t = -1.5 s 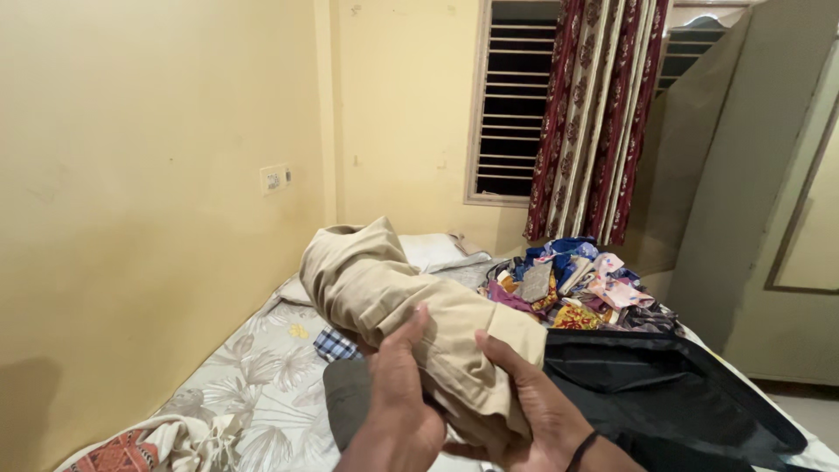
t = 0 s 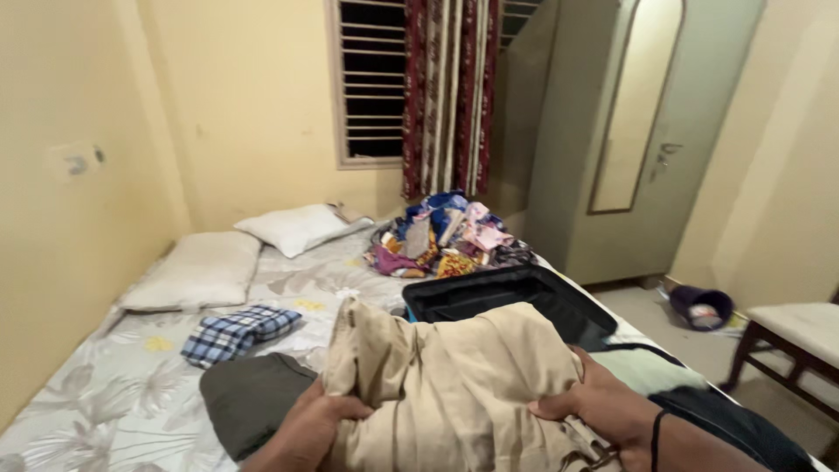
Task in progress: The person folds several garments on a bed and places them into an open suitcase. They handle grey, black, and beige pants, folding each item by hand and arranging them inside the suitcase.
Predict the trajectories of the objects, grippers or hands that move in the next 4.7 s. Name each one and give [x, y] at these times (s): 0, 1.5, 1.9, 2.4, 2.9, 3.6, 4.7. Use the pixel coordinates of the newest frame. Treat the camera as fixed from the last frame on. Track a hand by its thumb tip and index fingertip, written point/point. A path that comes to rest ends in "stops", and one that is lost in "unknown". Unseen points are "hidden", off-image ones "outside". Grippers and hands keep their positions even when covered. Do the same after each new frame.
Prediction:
beige pants: [459, 391] [680, 373] [669, 352] [655, 367] [656, 370] [658, 368] [653, 358]
left hand: [366, 403]/[362, 364] [645, 376]/[610, 352] [642, 358]/[610, 344] [634, 372]/[576, 331] [642, 377]/[605, 353] [664, 408]/[617, 357] [662, 403]/[616, 353]
right hand: [527, 401]/[532, 350] [739, 366]/[726, 344] [722, 344]/[711, 321] [704, 369]/[707, 345] [712, 388]/[665, 326] [710, 394]/[656, 337] [729, 382]/[674, 337]

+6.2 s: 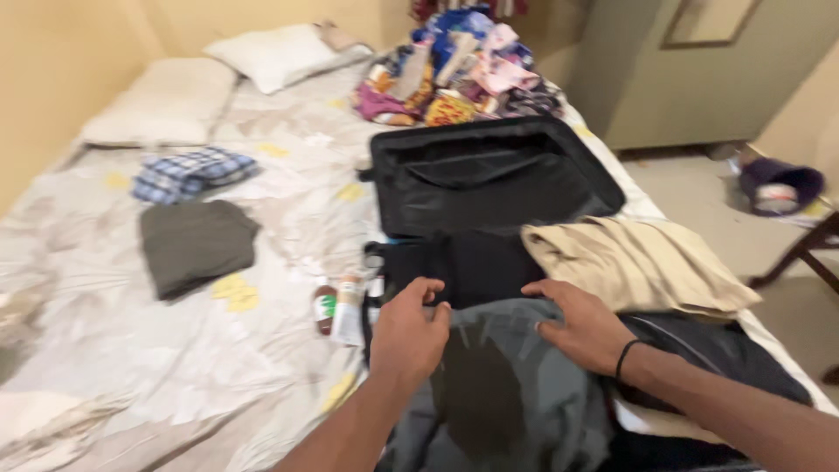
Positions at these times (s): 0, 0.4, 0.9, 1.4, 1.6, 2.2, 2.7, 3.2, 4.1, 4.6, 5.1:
dark olive-grey pants: [197, 244] [197, 244] [197, 244] [197, 244] [197, 244] [197, 244] [197, 244] [197, 244] [235, 234] [226, 223] [249, 239]
blue plaid garment: [193, 173] [193, 173] [193, 173] [193, 173] [193, 173] [193, 173] [193, 173] [193, 173] [193, 173] [206, 184] [220, 197]
left hand: [446, 302]/[438, 284] [227, 362]/[228, 335] outside/[17, 417] outside outside [78, 312]/[71, 285] [71, 298]/[65, 268] [63, 287]/[63, 268] [216, 283]/[233, 244] [205, 277]/[224, 246] [234, 286]/[247, 269]
right hand: [541, 328]/[529, 291] [391, 365]/[388, 327] [203, 422]/[207, 369] [113, 398]/[118, 344] [98, 384]/[105, 329] [209, 303]/[223, 264] [230, 292]/[248, 258] [234, 276]/[252, 251] [211, 192]/[216, 164] [220, 184]/[228, 188] [234, 185]/[238, 186]

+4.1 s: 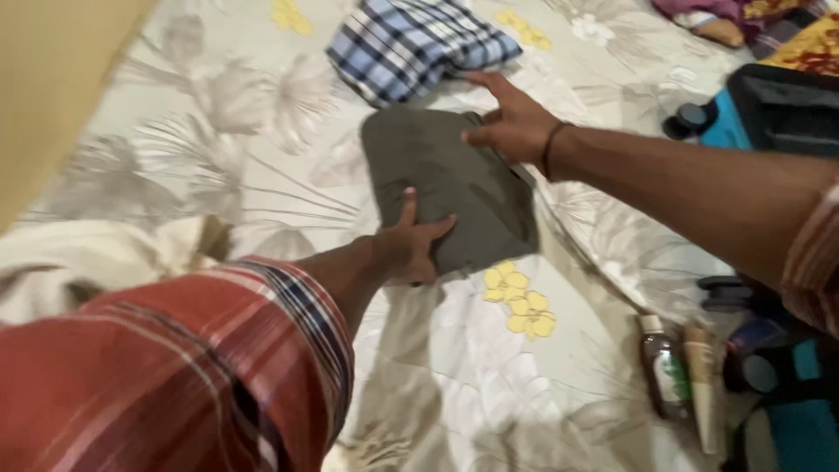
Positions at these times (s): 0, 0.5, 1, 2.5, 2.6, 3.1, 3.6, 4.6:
dark olive-grey pants: [450, 190] [436, 167] [431, 178] outside outside outside hidden hidden
blue plaid garment: [417, 46] [432, 89] [446, 129] hidden hidden hidden hidden hidden
left hand: [434, 278]/[453, 212] [413, 258]/[438, 211] [416, 251]/[427, 223] outside unknown
right hand: [466, 136]/[473, 75] [431, 92]/[430, 96] [467, 108]/[468, 110] outside outside outside outside unknown

